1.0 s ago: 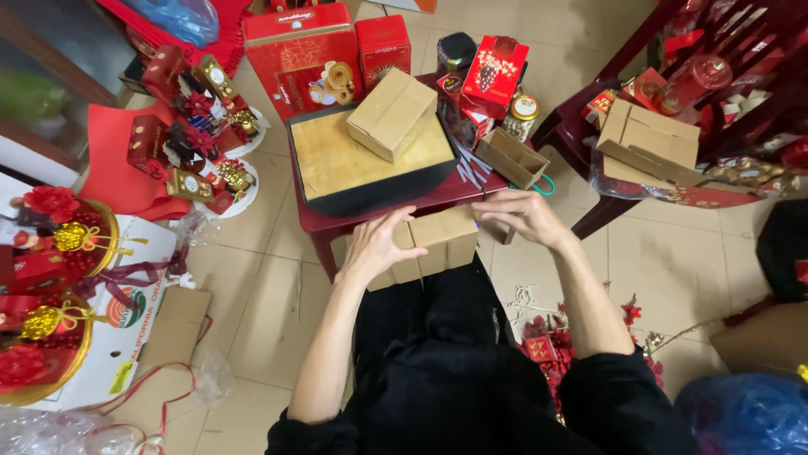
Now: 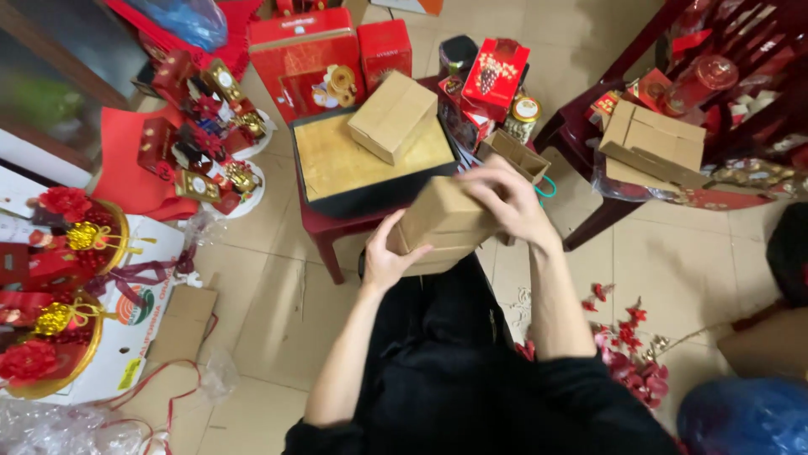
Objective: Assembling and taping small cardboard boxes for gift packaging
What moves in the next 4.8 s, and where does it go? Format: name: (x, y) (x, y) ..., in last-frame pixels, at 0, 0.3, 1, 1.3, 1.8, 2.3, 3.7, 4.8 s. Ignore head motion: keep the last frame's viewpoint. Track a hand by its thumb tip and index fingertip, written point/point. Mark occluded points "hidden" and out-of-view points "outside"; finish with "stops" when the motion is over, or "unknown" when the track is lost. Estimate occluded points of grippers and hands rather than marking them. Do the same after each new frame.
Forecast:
long taped brown cardboard box: (439, 225) (423, 242) (432, 244) (428, 246) (410, 265) (428, 267) (388, 258) (398, 239)
small open cardboard box: (518, 154) (518, 154) (518, 154) (518, 154) (518, 154) (518, 154) (518, 154) (491, 49)
small roll of clear tape: hidden hidden hidden hidden hidden (381, 249) (470, 231) (476, 215)
left hand: (433, 253)/(407, 213) (421, 262)/(373, 222) (433, 252)/(396, 209) (421, 253)/(387, 215) (343, 289)/(345, 264) (407, 278)/(360, 221) (464, 259)/(466, 216) (469, 243)/(467, 213)
right hand: (468, 190)/(458, 182) (386, 226)/(383, 228) (491, 202)/(479, 195) (478, 221)/(474, 210) (377, 243)/(360, 235) (385, 250)/(369, 243) (497, 223)/(500, 205) (516, 108)/(523, 90)

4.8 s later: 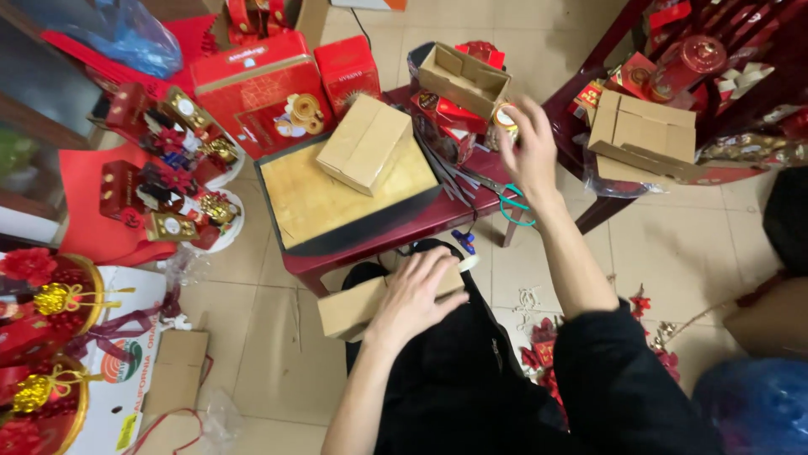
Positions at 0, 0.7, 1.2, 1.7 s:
long taped brown cardboard box: (385, 298) (403, 298) (408, 291) (405, 297)
green-handled scissors: (504, 196) (519, 200) (544, 356) (518, 333)
small roll of clear tape: (467, 263) (480, 261) (488, 260) (483, 265)
left hand: (463, 295)/(457, 262) (465, 283)/(488, 279) (470, 287)/(502, 259) (468, 291)/(499, 262)
right hand: (498, 134)/(504, 115) (527, 225)/(533, 202) (551, 361)/(537, 364) (514, 339)/(512, 353)

